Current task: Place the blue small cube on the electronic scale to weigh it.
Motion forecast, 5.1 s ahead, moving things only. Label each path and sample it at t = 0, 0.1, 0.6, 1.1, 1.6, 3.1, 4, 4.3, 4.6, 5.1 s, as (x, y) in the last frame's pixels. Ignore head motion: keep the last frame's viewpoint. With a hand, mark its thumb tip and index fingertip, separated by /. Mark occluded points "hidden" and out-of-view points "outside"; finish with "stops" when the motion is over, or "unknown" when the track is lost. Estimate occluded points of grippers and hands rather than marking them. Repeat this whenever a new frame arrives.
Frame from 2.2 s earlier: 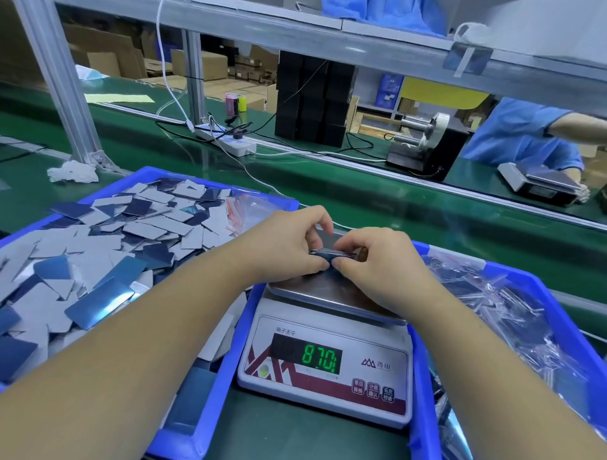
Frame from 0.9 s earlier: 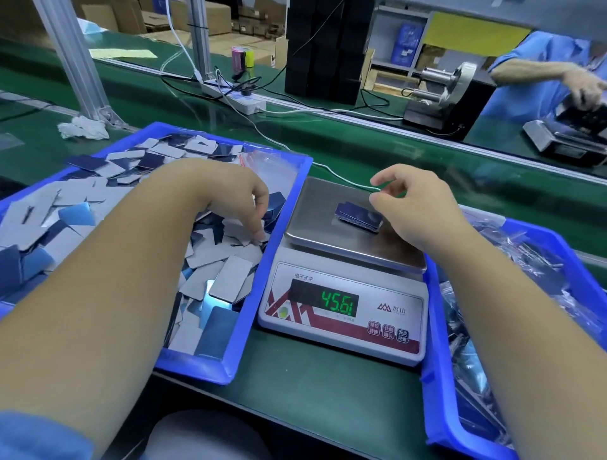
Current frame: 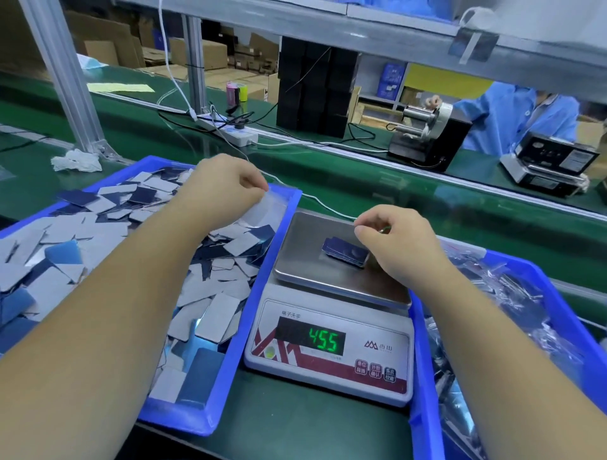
stack of small blue plates: (345, 251) (345, 251) (345, 251) (345, 251) (345, 251) (337, 231) (336, 237) (332, 234) (344, 230) (341, 237)
single small blue plate: hidden (301, 200) (347, 237) (347, 248) (347, 248) hidden hidden hidden hidden hidden
left hand: (254, 189)/(267, 193) (294, 186)/(307, 186) (339, 214)/(346, 199) (324, 219)/(336, 207) (310, 211)/(323, 210) (305, 230)/(336, 181) (323, 208)/(331, 210) (317, 203)/(320, 212) (335, 212)/(333, 229) (328, 224)/(332, 228)
right hand: (360, 225)/(355, 231) (353, 210)/(348, 222) (366, 235)/(355, 226) (367, 235)/(360, 233) (349, 233)/(362, 248) (347, 240)/(342, 228) (332, 248)/(331, 228) (334, 244)/(323, 208) (338, 236)/(330, 222) (336, 242)/(335, 220)

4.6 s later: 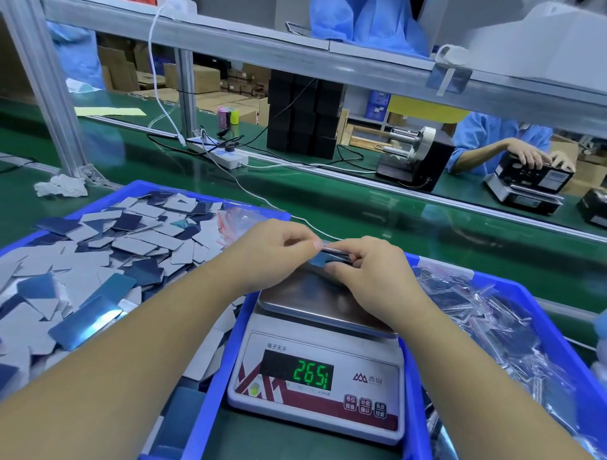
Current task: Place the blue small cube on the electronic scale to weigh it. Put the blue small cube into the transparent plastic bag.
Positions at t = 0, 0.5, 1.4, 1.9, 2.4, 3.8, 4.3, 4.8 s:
stack of small blue plates: (330, 257) (328, 263) (331, 264) (330, 264) (329, 264) (328, 231) (338, 252) (331, 258)
small transparent plastic bag: hidden hidden (254, 230) (254, 230) (243, 227) (294, 208) (278, 211) (274, 212)
left hand: (321, 240)/(320, 256) (314, 250)/(318, 255) (236, 217)/(250, 210) (243, 242)/(242, 234) (225, 221)/(236, 226) (316, 249)/(326, 243) (301, 210)/(279, 241) (304, 217)/(279, 242)
right hand: (325, 262)/(316, 248) (323, 269)/(321, 246) (342, 268)/(340, 269) (340, 264)/(328, 261) (338, 266)/(326, 263) (331, 242)/(321, 221) (344, 259)/(332, 252) (338, 263)/(330, 259)

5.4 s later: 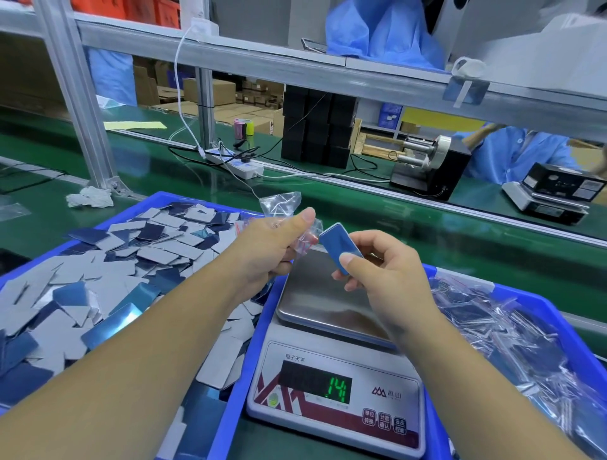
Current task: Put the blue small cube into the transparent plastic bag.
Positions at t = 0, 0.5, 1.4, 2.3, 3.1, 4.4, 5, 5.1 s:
stack of small blue plates: (340, 248) (337, 250) (313, 239) (334, 255) (331, 273) (324, 279) (335, 284) (335, 283)
small transparent plastic bag: (287, 218) (293, 219) (313, 230) (336, 249) (332, 264) (326, 269) (335, 275) (335, 273)
left hand: (317, 208)/(311, 243) (330, 218)/(321, 241) (338, 259)/(340, 247) (335, 262)/(339, 239) (330, 243)/(327, 243) (338, 252)/(338, 252) (326, 251)/(324, 250) (321, 249)/(321, 249)
right hand: (341, 258)/(338, 244) (335, 260)/(334, 248) (337, 257)/(346, 245) (348, 249)/(358, 233) (353, 249)/(369, 235) (340, 255)/(354, 240) (356, 257)/(370, 252) (357, 257)/(371, 253)

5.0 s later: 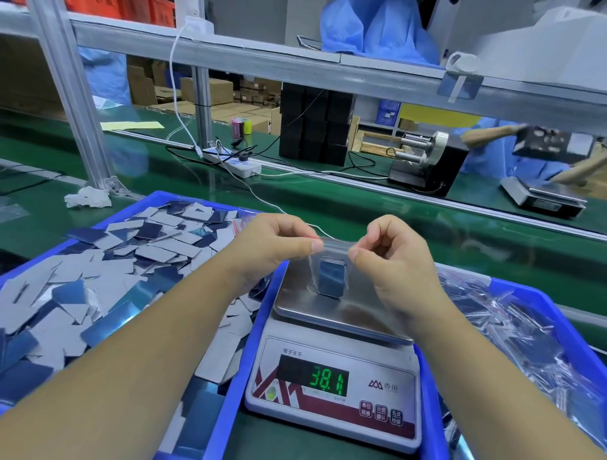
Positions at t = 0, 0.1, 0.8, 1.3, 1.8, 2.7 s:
stack of small blue plates: (331, 279) (331, 278) (342, 285) (342, 285) (346, 281) (497, 297)
small transparent plastic bag: (331, 269) (331, 268) (334, 289) (334, 289) (336, 286) (484, 293)
left hand: (322, 246)/(320, 245) (317, 245)/(317, 245) (287, 214)/(284, 234) (290, 221)/(287, 240) (295, 229)/(289, 243) (343, 254)/(339, 267)
right hand: (352, 251)/(365, 246) (352, 251)/(366, 248) (346, 269)/(350, 275) (348, 269)/(349, 275) (353, 278)/(337, 267) (492, 310)/(482, 288)

